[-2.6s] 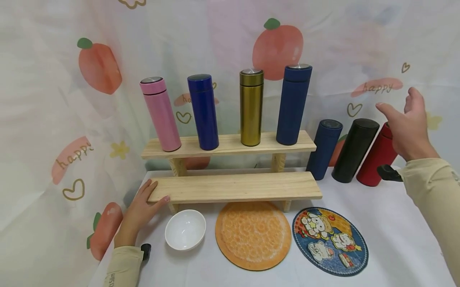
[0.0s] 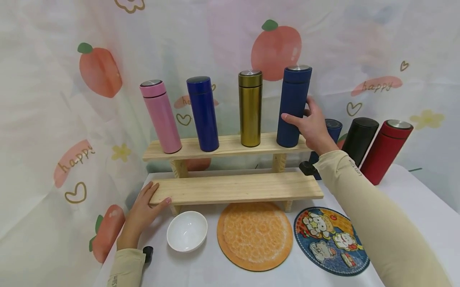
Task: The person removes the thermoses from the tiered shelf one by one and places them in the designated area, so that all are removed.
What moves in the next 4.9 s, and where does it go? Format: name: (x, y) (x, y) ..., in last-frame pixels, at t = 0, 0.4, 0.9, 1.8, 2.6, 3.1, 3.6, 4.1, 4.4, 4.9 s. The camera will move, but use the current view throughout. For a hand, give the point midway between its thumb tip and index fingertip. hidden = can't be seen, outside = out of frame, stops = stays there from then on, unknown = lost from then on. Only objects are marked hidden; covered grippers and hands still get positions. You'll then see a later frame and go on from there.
matte navy thermos with silver top: (293, 107) (297, 111) (305, 115) (342, 133) (351, 149) (347, 161) (341, 168) (341, 168) (341, 168) (338, 163)
right hand: (301, 104) (304, 108) (313, 113) (347, 129) (357, 144) (353, 157) (350, 164) (348, 165) (348, 166) (354, 155)

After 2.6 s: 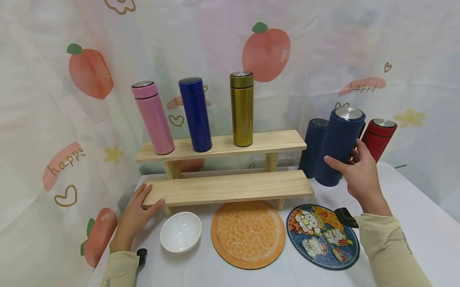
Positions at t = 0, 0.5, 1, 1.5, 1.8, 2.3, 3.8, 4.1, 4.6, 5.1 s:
matte navy thermos with silver top: (339, 147) (335, 158) (330, 165) (329, 165) (329, 165) (324, 159) stops
right hand: (344, 143) (342, 155) (339, 162) (337, 163) (337, 164) (342, 152) (255, 121) (252, 116) (249, 106) (253, 111)

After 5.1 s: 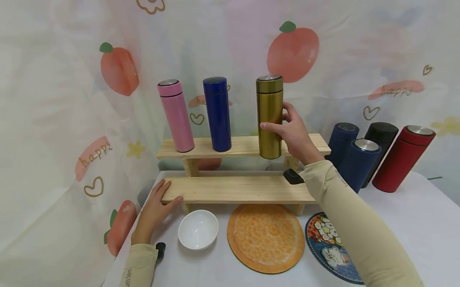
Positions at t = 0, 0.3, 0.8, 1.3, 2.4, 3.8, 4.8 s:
gold thermos: (270, 117) (278, 121) (299, 131) (316, 145) (361, 166) (403, 173) (393, 183)
right hand: (276, 112) (284, 116) (303, 127) (320, 144) (365, 165) (408, 167) (398, 178)

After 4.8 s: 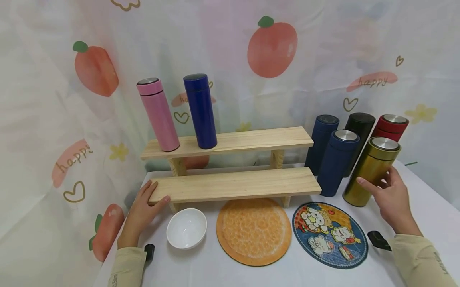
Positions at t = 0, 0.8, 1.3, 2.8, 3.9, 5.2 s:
right hand: (376, 166) (373, 161) (375, 162) (392, 125) (287, 124) (227, 115)

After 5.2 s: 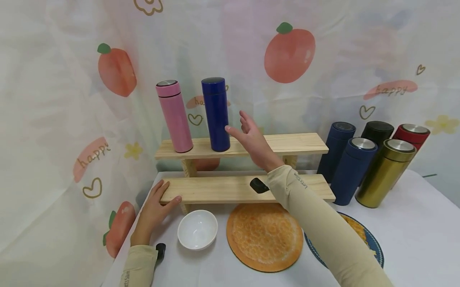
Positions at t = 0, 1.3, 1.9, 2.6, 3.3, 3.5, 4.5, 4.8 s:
glossy royal blue thermos: (216, 115) (217, 116) (230, 123) (257, 139) (303, 165) (323, 171) (426, 192) (448, 196)
right hand: (242, 118) (227, 110) (239, 117) (266, 135) (313, 159) (332, 164) (437, 183) outside

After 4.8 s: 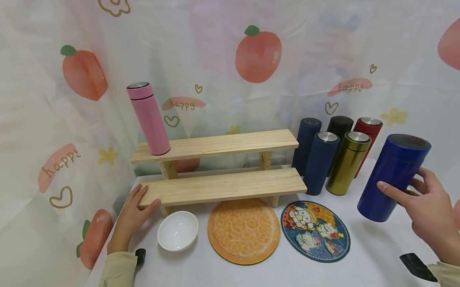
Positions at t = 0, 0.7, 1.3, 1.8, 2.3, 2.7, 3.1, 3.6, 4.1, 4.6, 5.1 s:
glossy royal blue thermos: (392, 178) (386, 166) (379, 163) (377, 161) (376, 163) (376, 163) (370, 164) stops
right hand: (407, 170) (398, 162) (394, 160) (390, 159) (388, 159) (388, 160) (399, 147) (393, 119) (332, 120) (274, 124) (230, 125)

